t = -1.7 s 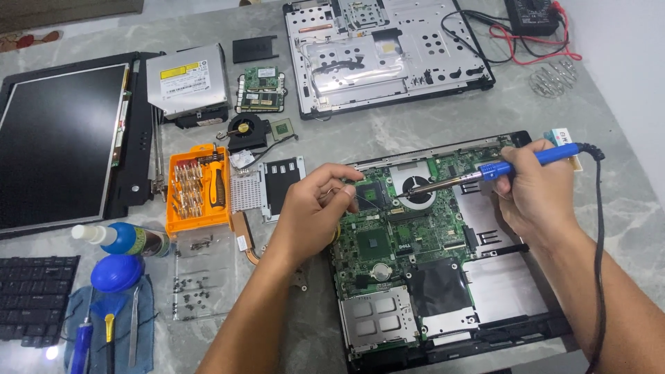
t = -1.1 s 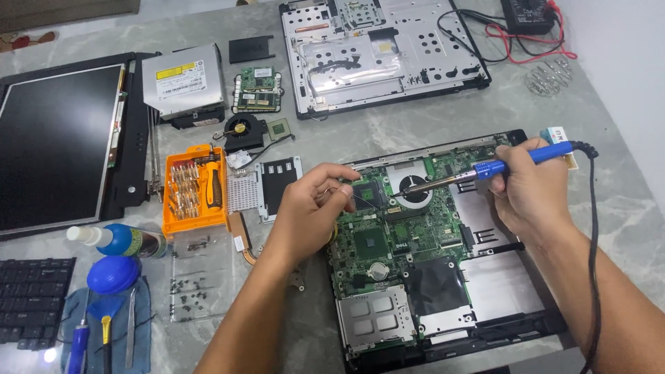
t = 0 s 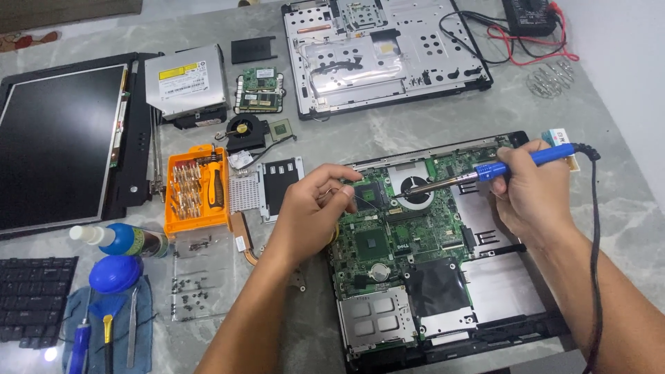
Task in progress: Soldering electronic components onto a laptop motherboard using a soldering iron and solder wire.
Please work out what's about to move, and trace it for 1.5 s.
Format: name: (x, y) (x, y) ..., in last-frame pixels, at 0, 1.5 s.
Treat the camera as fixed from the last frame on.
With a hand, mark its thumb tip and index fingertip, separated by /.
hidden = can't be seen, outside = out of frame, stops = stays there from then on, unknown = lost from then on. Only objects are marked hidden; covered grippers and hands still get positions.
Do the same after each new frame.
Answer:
blue soldering iron: (492, 170) (565, 173)
thin solder wire: (353, 196) (341, 191)
right hand: (502, 147)/(523, 161) (587, 185)/(582, 167)

